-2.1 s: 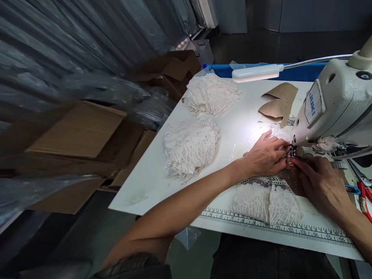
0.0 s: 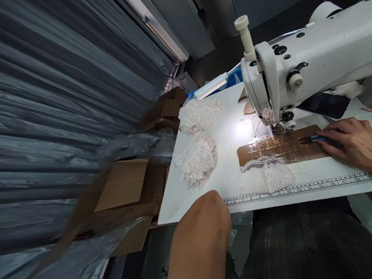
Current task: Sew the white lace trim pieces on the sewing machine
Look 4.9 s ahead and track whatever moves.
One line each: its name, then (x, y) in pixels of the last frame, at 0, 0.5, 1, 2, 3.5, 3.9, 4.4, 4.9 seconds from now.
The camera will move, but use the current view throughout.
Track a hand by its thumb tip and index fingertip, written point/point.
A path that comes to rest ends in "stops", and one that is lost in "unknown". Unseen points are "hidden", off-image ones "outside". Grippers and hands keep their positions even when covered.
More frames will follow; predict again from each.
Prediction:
white lace trim piece: (266, 177) (269, 175) (263, 152) (263, 155) (262, 153) (264, 154) (264, 152) (265, 151)
right hand: (321, 140)/(319, 132) (305, 171)/(295, 171) (289, 152)/(277, 151) (276, 148)/(273, 146) (270, 149)/(278, 149) (273, 143)/(277, 144) (268, 145)/(274, 149) (265, 149)/(273, 147)

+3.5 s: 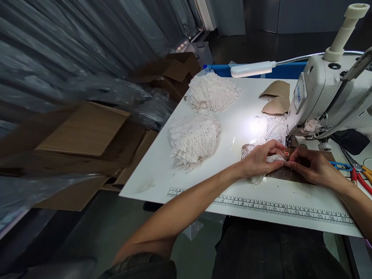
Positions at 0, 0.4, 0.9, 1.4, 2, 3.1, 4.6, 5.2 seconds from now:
white lace trim piece: (267, 160) (269, 162) (272, 162) (273, 160) (272, 161) (273, 163) (278, 168) (275, 165)
left hand: (285, 164)/(285, 152) (287, 166)/(287, 153) (288, 166)/(288, 160) (284, 165)/(287, 154) (285, 167)/(286, 155) (282, 155)/(275, 145) (289, 160)/(283, 144) (286, 167)/(287, 157)
right hand: (286, 162)/(290, 164) (290, 157)/(291, 159) (290, 159)/(293, 165) (288, 162)/(288, 160) (287, 159)/(288, 159) (307, 181)/(310, 176) (286, 160)/(285, 165) (289, 160)/(288, 165)

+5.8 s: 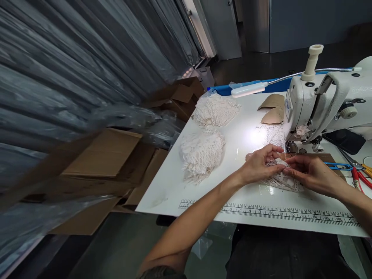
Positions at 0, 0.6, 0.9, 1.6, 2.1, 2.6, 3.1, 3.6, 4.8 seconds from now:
left hand: (287, 167)/(284, 152) (284, 162)/(281, 148) (286, 170)/(285, 145) (282, 169)/(293, 149) (281, 166)/(282, 175) (284, 166)/(281, 172) (282, 165)/(279, 155) (283, 169)/(283, 156) (282, 163)/(281, 144)
right hand: (283, 171)/(282, 166) (281, 167)/(283, 169) (281, 173)/(282, 179) (293, 153)/(292, 165) (287, 168)/(285, 170) (290, 163)/(291, 172) (293, 159)/(294, 169) (280, 166)/(285, 168) (282, 167)/(282, 155)

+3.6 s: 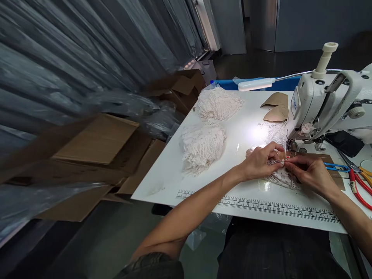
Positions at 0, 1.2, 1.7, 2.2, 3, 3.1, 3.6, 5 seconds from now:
white lace trim piece: (280, 174) (280, 169) (278, 169) (278, 168) (279, 182) (279, 183) (278, 183) (272, 164)
blue thread snips: (335, 167) (335, 167) (335, 167) (335, 167) (303, 165) (300, 166) (295, 165) (354, 164)
left hand: (283, 166)/(284, 153) (283, 160)/(283, 142) (282, 161)/(283, 143) (276, 157)/(279, 145) (286, 171)/(290, 152) (285, 171)/(289, 151) (284, 170)/(288, 149) (278, 148)/(277, 144)
right hand: (282, 163)/(285, 166) (283, 164)/(283, 153) (286, 154)/(290, 161) (298, 236)/(308, 248) (304, 166)/(302, 170) (299, 166)/(298, 173) (297, 164)/(297, 171) unknown

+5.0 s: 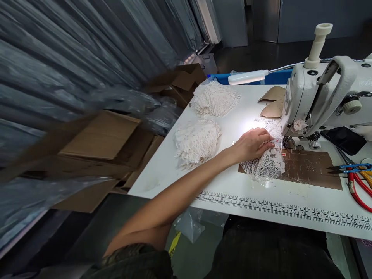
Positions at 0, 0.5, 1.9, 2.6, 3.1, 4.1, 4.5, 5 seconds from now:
white lace trim piece: (266, 162) (264, 163) (269, 157) (272, 163) (271, 163) (271, 158) stops
left hand: (273, 146)/(272, 142) (278, 150)/(273, 149) (278, 170)/(274, 167) (274, 157)/(269, 161) (279, 160)/(280, 158) (275, 154)/(280, 150) stops

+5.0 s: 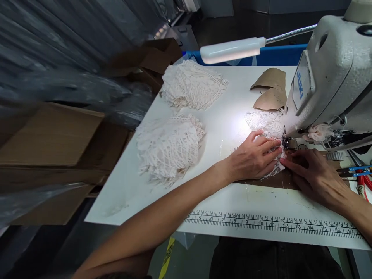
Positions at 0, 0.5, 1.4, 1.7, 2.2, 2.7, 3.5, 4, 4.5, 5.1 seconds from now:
white lace trim piece: (272, 161) (272, 161) (270, 163) (271, 163) (270, 162) (271, 158) (268, 150) (268, 146) (269, 149) (268, 140)
left hand: (275, 161)/(283, 153) (275, 160)/(282, 152) (276, 160)/(282, 150) (275, 161)/(281, 149) (276, 163)/(282, 153) (278, 161)/(282, 152) (280, 162)/(281, 151) (280, 153)/(281, 143) (277, 149)/(275, 148) (280, 153)/(279, 155)
right hand: (296, 170)/(280, 160) (296, 169)/(281, 160) (293, 170)/(280, 162) (293, 170)/(281, 161) (294, 172)/(281, 161) (294, 171)/(280, 161) (294, 170)/(281, 160) (292, 163)/(282, 152) (312, 158)/(304, 157) (304, 158)/(301, 165)

